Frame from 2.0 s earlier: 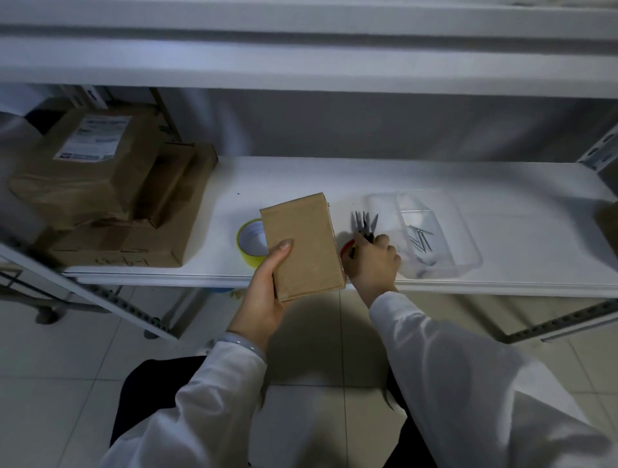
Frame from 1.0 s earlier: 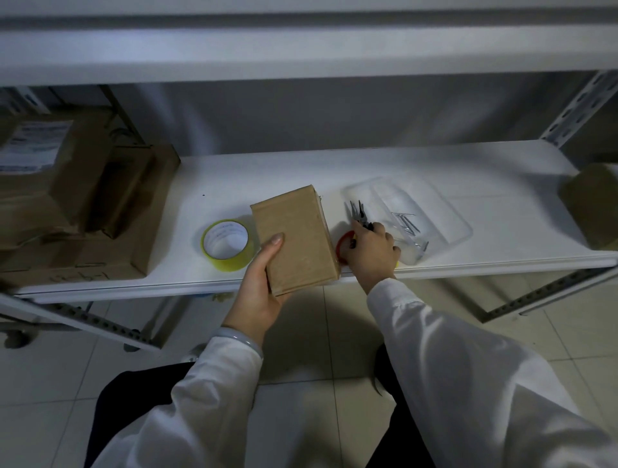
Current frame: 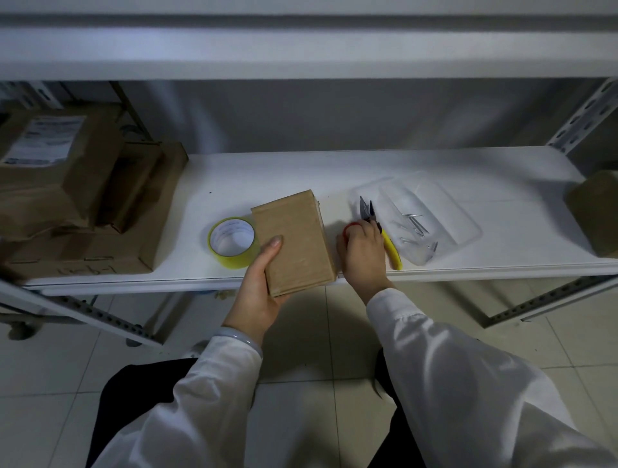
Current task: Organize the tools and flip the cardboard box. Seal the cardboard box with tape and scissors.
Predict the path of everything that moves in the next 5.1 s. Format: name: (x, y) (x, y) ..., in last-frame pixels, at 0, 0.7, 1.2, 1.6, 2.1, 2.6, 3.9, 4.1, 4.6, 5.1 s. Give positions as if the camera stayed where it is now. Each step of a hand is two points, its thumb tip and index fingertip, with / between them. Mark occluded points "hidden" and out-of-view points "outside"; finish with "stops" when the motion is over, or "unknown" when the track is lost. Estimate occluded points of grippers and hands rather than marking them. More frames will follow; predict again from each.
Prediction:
small brown cardboard box: (295, 242) (292, 245) (289, 244) (288, 241) (296, 233) (297, 236) (287, 221) (290, 228) (294, 231) (297, 234)
red-handled scissors: (362, 225) (359, 228) (349, 232) (354, 224) (361, 237) (363, 238) stops
yellow tape roll: (234, 242) (234, 242) (234, 242) (234, 242) (234, 242) (234, 242) (234, 242) (234, 242) (232, 240) (225, 233)
left hand: (283, 240)/(292, 234) (285, 243)/(291, 238) (280, 241)/(288, 238) (276, 239)/(288, 235) (286, 236)/(291, 233) (284, 228)/(288, 240) (269, 232)/(284, 235) (259, 236)/(263, 237) (240, 258)/(239, 235) (227, 243)/(226, 237)
right hand: (341, 231)/(346, 242) (385, 218)/(371, 219) (381, 224)/(364, 231) (386, 229)/(371, 237) (397, 244)/(386, 245) (395, 254)/(389, 246) (289, 254)/(314, 202) (301, 250)/(310, 200) (299, 238)/(304, 205) (304, 238)/(298, 213)

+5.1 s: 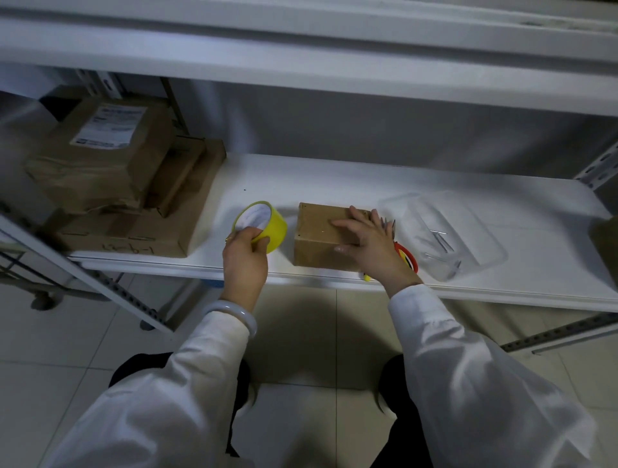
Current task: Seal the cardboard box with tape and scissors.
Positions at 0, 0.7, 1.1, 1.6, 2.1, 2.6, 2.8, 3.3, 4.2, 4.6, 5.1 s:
yellow tape roll: (260, 228) (268, 219) (288, 222) (301, 261) (309, 288) (303, 282) (302, 281) (303, 282) (305, 280) (305, 290) (306, 294)
left hand: (263, 237)/(261, 232) (263, 222)/(267, 231) (299, 229)/(284, 248) (307, 225)/(312, 251) (310, 246)/(311, 249) (295, 240)/(300, 248) (295, 239)/(299, 246) (295, 238)/(301, 249) (315, 260)/(303, 249) (303, 252)/(306, 259) (299, 256)/(307, 261)
right hand: (335, 241)/(331, 217) (290, 218)/(280, 210) (315, 208)/(308, 210) (318, 210)/(315, 208) (311, 232)/(314, 231) (302, 229)/(305, 233) (303, 227)/(305, 233) (306, 228)/(310, 216) (296, 238)/(296, 215) (299, 236)/(296, 215) (388, 218)/(392, 219)

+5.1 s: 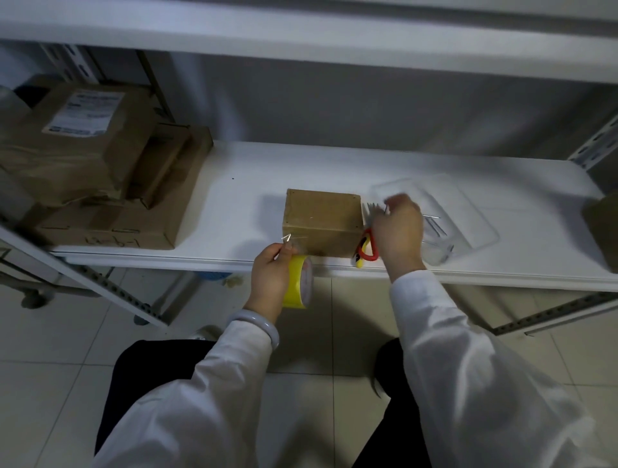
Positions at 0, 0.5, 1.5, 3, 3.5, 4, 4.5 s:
red-handled scissors: (371, 237) (378, 234) (370, 279) (332, 260) (344, 247) (300, 217) (317, 208)
yellow tape roll: (297, 282) (297, 283) (292, 290) (294, 287) (289, 291) (292, 298) (298, 290)
left hand: (290, 244)/(297, 249) (289, 241)/(297, 251) (287, 251)/(295, 257) (288, 247)/(294, 252) (291, 263)/(284, 258) (291, 258)/(297, 265) (297, 253)/(303, 255)
right hand: (380, 202)/(384, 204) (372, 235)/(380, 247) (342, 279)/(370, 283) (302, 266)/(328, 265) (315, 256)/(337, 263) (290, 228)/(316, 203) (302, 214)/(318, 194)

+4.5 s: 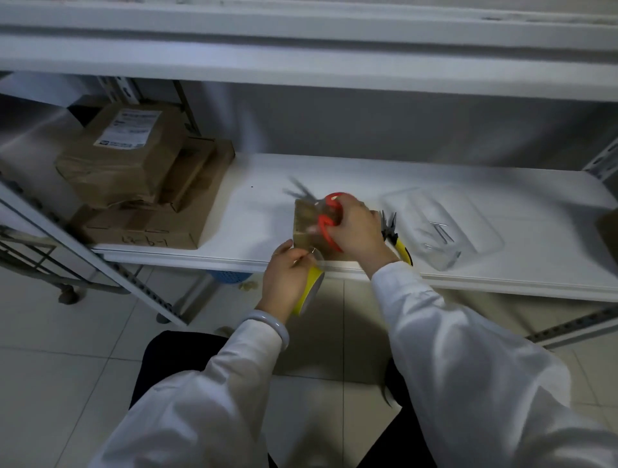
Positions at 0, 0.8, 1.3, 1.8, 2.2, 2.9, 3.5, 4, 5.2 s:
small brown cardboard box: (328, 229) (306, 228) stops
red-handled scissors: (324, 210) (324, 223) (334, 222) (356, 211) (352, 210) (344, 211) (361, 216) (342, 208) (338, 219)
yellow tape roll: (308, 288) (299, 274) (320, 284) (329, 289) (330, 283) (328, 280) (329, 279) (328, 279) (324, 277)
left hand: (308, 253)/(313, 256) (303, 242)/(307, 242) (336, 261)/(328, 250) (339, 249)/(340, 250) (327, 236)/(338, 252) (325, 231)/(334, 248) (326, 234)/(335, 250) (327, 232)/(332, 244) (341, 253)/(327, 249)
right hand: (313, 218)/(328, 200) (297, 244)/(312, 224) (322, 244)/(328, 237) (335, 234)/(349, 228) (335, 229)/(343, 223) (333, 229)/(338, 223) (340, 225)/(350, 221) (331, 217)/(345, 203) (323, 237)/(341, 229)

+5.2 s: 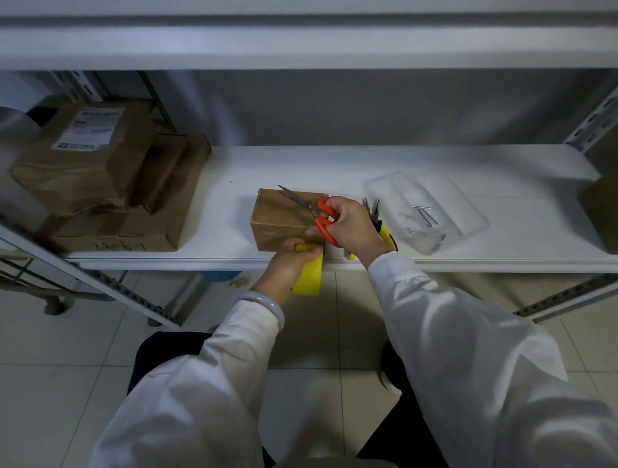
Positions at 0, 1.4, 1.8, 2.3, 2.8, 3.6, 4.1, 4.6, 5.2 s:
red-handled scissors: (318, 210) (360, 216) (372, 265) (351, 263) (339, 258) (351, 261) (307, 222) (355, 203) (354, 214)
yellow tape roll: (308, 270) (311, 286) (305, 289) (303, 288) (295, 288) (293, 289) (295, 293) (270, 278) (294, 286)
left hand: (323, 245)/(310, 242) (309, 252)/(319, 258) (307, 251)/(313, 259) (308, 250)/(310, 256) (302, 251)/(304, 254) (296, 254)/(299, 262) (298, 258)/(304, 263) (277, 247)/(280, 247) (297, 245)/(305, 251)
right hand: (303, 230)/(321, 221) (337, 234)/(355, 237) (350, 271)/(381, 287) (330, 267)/(361, 285) (322, 261)/(350, 273) (332, 273)/(367, 283) (306, 229)/(317, 211) (337, 204)/(350, 199) (322, 222)/(347, 214)

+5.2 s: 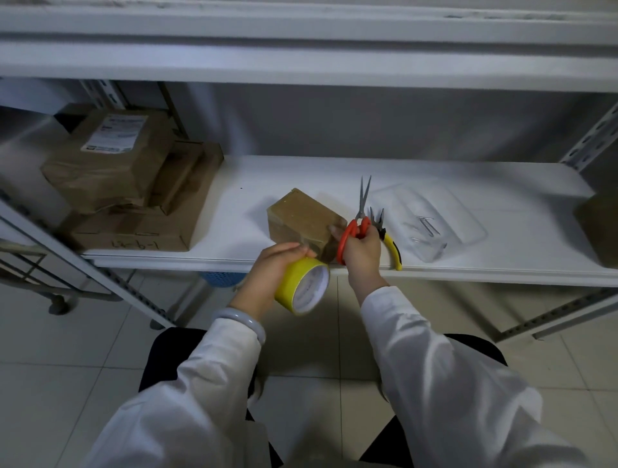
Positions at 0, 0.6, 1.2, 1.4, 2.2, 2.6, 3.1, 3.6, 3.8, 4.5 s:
red-handled scissors: (359, 220) (354, 219) (356, 201) (361, 212) (298, 218) (292, 204) (291, 203) (289, 207) (291, 206) (285, 212)
yellow tape roll: (302, 286) (295, 291) (311, 301) (293, 275) (291, 288) (285, 277) stops
left hand: (306, 247)/(313, 252) (296, 254)/(306, 260) (308, 270)/(311, 267) (292, 245)/(303, 247) (303, 259)/(299, 256) (301, 238)/(296, 243) (279, 229)/(292, 244) (277, 234)/(290, 248) (277, 234)/(291, 248) (294, 251)/(291, 249)
right hand: (329, 227)/(353, 221) (331, 215)/(336, 224) (345, 203)/(346, 202) (354, 214)/(358, 210) (287, 242)/(292, 233) (283, 226)/(295, 218) (287, 217)/(293, 214) (285, 220)/(291, 209) stops

